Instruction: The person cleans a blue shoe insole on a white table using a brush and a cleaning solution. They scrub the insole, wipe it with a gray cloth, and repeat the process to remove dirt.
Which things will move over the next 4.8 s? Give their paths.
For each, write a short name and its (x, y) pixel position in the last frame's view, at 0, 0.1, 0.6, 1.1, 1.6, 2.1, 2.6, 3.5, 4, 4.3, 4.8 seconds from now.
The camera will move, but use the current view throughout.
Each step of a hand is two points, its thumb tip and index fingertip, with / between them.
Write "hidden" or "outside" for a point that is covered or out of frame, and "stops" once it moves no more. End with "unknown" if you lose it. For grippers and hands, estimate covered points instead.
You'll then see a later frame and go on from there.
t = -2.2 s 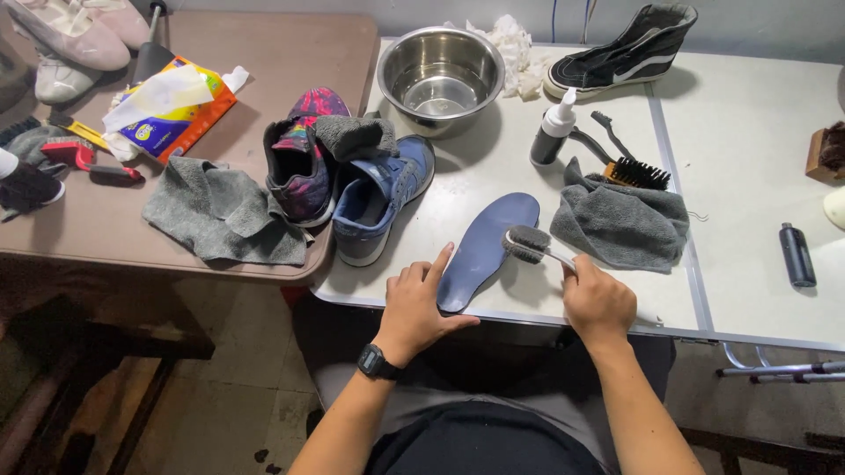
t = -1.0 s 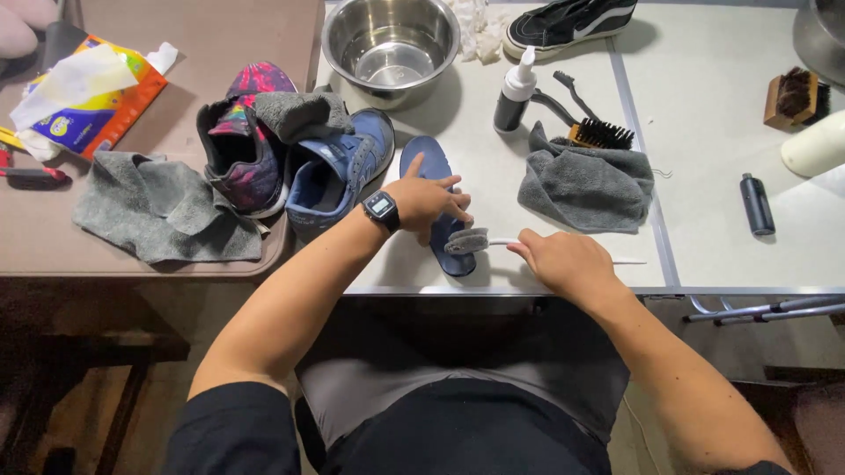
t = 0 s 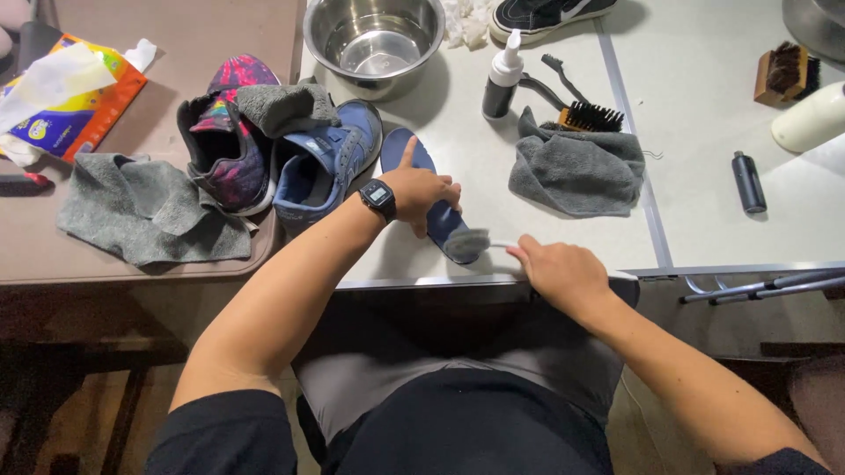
blue shoe insole: (430, 201) (431, 199) (444, 208) (448, 209) (453, 197) (449, 199) (450, 204) (455, 195) (455, 202) (455, 199) (455, 210)
white long-handled scrub brush: (523, 251) (518, 260) (564, 215) (521, 221) (484, 260) (490, 218) (518, 172) (507, 234) (496, 260) (481, 259) (507, 231)
left hand: (415, 237)/(454, 208) (415, 236)/(453, 207) (419, 243)/(467, 230) (487, 276)/(427, 255) (435, 266)/(404, 249) (438, 259)/(403, 247) (436, 260)/(403, 246) (437, 258)/(404, 243) (432, 264)/(402, 247) (438, 261)/(401, 248) (435, 268)/(398, 251)
right hand: (512, 252)/(532, 258) (505, 264)/(524, 267) (567, 214)/(569, 242) (522, 217)/(527, 241) (472, 254)/(490, 265) (482, 217)/(496, 228) (512, 164)/(526, 181) (504, 227)/(513, 238) (486, 256)/(501, 264) (470, 257)/(485, 265) (493, 226)/(511, 240)

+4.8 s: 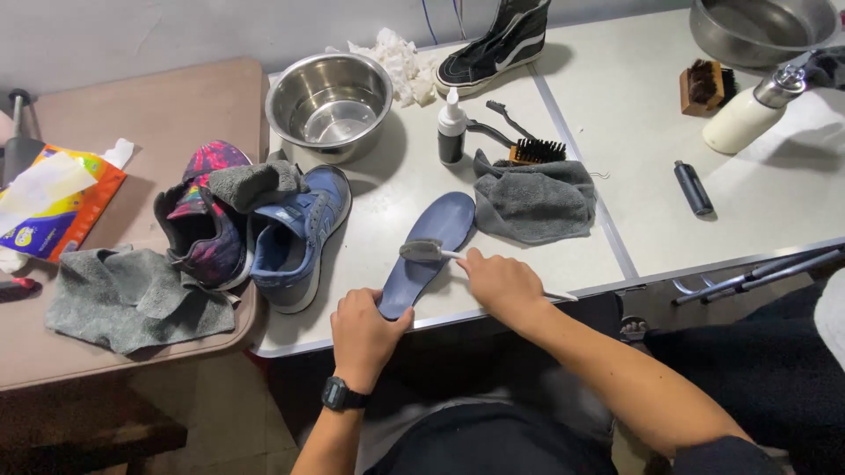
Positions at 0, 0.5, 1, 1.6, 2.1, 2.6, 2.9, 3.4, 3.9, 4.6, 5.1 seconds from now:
white long-handled scrub brush: (475, 264) (510, 248) (478, 236) (475, 237) (496, 236) (507, 233) (502, 235) (449, 264) (472, 227) (475, 226) (475, 246)
left hand: (414, 310)/(377, 298) (423, 288)/(381, 259) (424, 286)/(382, 263) (424, 285)/(382, 264) (426, 283)/(382, 263) (425, 284)/(384, 263) (426, 283)/(384, 263) (424, 285)/(383, 269) (424, 283)/(382, 262) stops
right hand: (461, 262)/(481, 272) (497, 243)/(516, 259) (467, 231)/(481, 239) (467, 236)/(479, 243) (484, 234)/(500, 243) (505, 228)/(515, 243) (494, 226)/(510, 242) (443, 262)/(455, 273) (461, 222)/(475, 230) (463, 224)/(476, 233) (465, 244)/(480, 253)

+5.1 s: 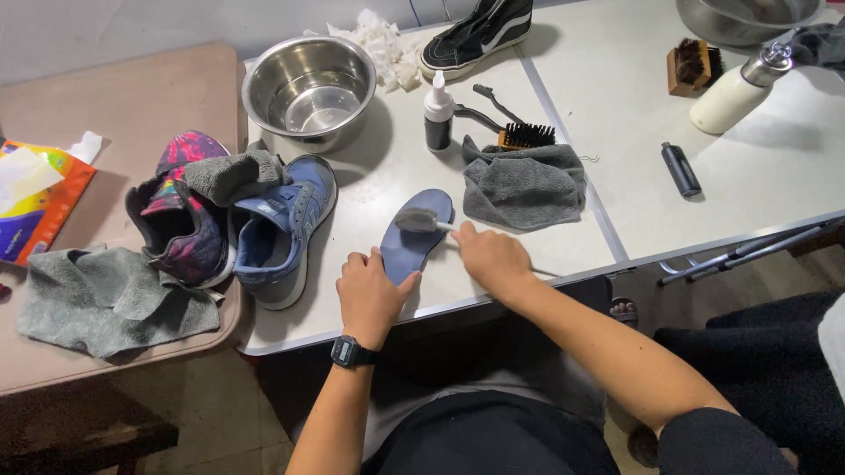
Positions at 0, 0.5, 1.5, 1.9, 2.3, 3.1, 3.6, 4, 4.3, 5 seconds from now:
blue shoe insole: (408, 243) (410, 245) (422, 221) (422, 220) (424, 216) (422, 224) stops
white long-handled scrub brush: (467, 236) (493, 221) (426, 249) (403, 261) (428, 257) (483, 234) (532, 223) stops
dark gray microfiber cloth: (524, 185) (524, 185) (524, 185) (524, 185) (524, 185) (524, 185) (517, 179) (540, 158) (447, 351) (513, 342)
left hand: (418, 272)/(373, 254) (419, 271)/(375, 253) (404, 289)/(374, 279) (406, 288)/(375, 281) (405, 288)/(378, 285) (407, 289)/(377, 287) (392, 290)/(360, 263) (429, 310)/(422, 289) (450, 344)/(434, 362) (501, 380)/(492, 369)
right hand: (457, 234)/(473, 243) (476, 217)/(486, 228) (441, 248)/(455, 254) (429, 255)/(446, 265) (452, 253)/(467, 260) (478, 233)/(488, 247) (537, 181)/(547, 162) (573, 193)/(575, 206) (464, 399)/(452, 369) (475, 304)/(452, 313)

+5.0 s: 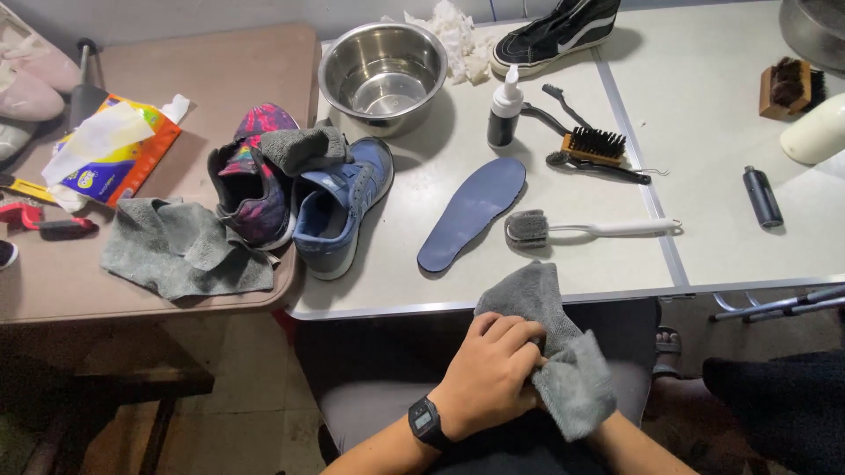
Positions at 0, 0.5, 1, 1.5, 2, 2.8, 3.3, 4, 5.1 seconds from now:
blue shoe insole: (471, 212) (471, 212) (464, 215) (477, 228) (473, 235) (475, 231) (470, 230) (450, 252) (481, 212)
dark gray microfiber cloth: (554, 343) (551, 312) (560, 249) (457, 245) (535, 212) (526, 176) (619, 197) (496, 256) (446, 275)
left hand: (541, 379)/(534, 366) (526, 368)/(525, 329) (459, 258)/(428, 230) (454, 280)/(432, 260) (460, 275)/(430, 246) (463, 275)/(432, 246) (461, 272)/(431, 243) (459, 274)/(433, 244) (434, 300)/(404, 277)
right hand: (517, 300)/(491, 306) (534, 276)/(526, 284) (570, 221)/(566, 211) (443, 249)/(446, 237) (507, 183)/(511, 183) (530, 153)/(529, 152) (663, 205)/(646, 174) (454, 245)/(466, 227) (432, 288)/(417, 260)

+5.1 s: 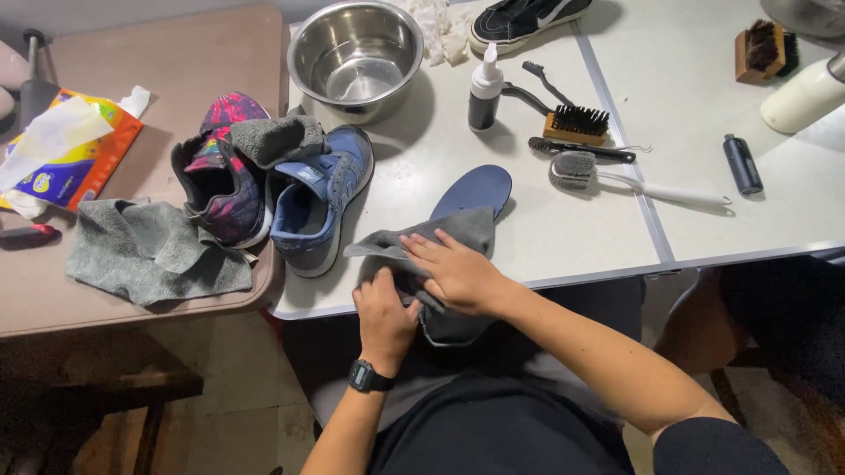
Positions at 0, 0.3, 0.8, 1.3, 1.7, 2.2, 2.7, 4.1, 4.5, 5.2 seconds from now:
blue shoe insole: (469, 201) (472, 192) (470, 182) (470, 187) (410, 207) (423, 253) (440, 255) (417, 210) (393, 170) (427, 230)
dark gray microfiber cloth: (436, 267) (450, 258) (469, 240) (466, 250) (495, 284) (498, 260) (522, 249) (486, 228) (426, 225) (563, 199)
left hand: (425, 292)/(393, 271) (424, 289)/(400, 260) (430, 293)/(420, 265) (424, 254)/(416, 234) (481, 251)/(488, 216) (434, 273)/(438, 226) (464, 269)/(437, 232) (429, 284)/(411, 259) (413, 285)/(410, 272) (429, 277)/(415, 268)
right hand: (422, 281)/(406, 253) (423, 262)/(416, 225) (439, 295)/(436, 249) (453, 288)/(428, 276) (517, 294)/(479, 295) (472, 278)/(453, 241) (522, 252)/(493, 215) (479, 224)/(478, 211) (416, 242)/(401, 215) (555, 219)/(551, 208)

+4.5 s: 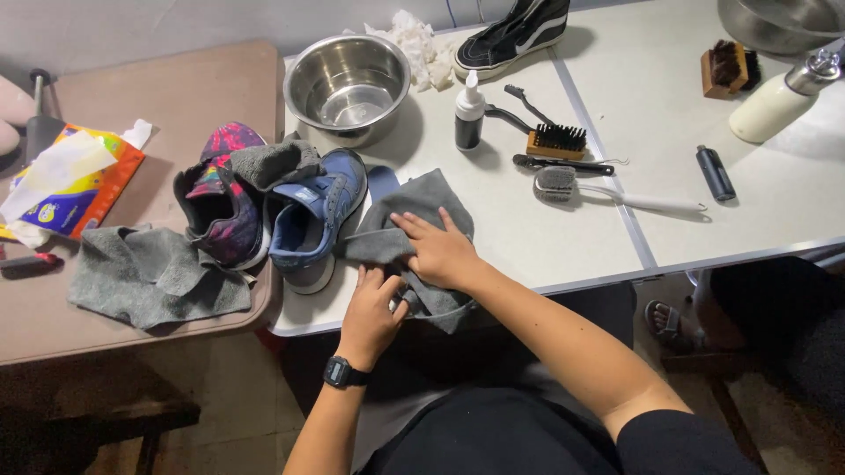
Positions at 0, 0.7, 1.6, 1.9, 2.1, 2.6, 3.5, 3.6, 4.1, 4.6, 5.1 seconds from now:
blue shoe insole: (383, 189) (417, 244) (431, 210) (435, 200) (444, 236) (437, 249) (431, 264) stops
white long-handled scrub brush: (618, 197) (618, 197) (618, 197) (618, 197) (618, 197) (618, 197) (514, 239) (479, 236) (494, 233) (492, 236) (504, 251)
dark gray microfiber cloth: (416, 240) (550, 213) (431, 234) (460, 253) (545, 255) (486, 243) stops
left hand: (406, 299)/(403, 286) (420, 290)/(407, 281) (425, 256)/(422, 246) (431, 248)/(430, 219) (439, 239)/(425, 216) (435, 259)/(437, 240) (428, 268)/(426, 252) (426, 267)/(425, 251) (436, 277)/(419, 250) (439, 282)/(408, 227) (439, 285)/(411, 226)
right hand: (407, 257)/(392, 232) (543, 233)/(539, 222) (424, 234)/(409, 214) (486, 266)/(479, 269) (572, 226)/(546, 226) (497, 208)/(518, 147) (511, 231)/(501, 246) (472, 233)/(469, 250) (472, 231)/(496, 241) (474, 234)/(497, 242) (485, 250)/(510, 253)

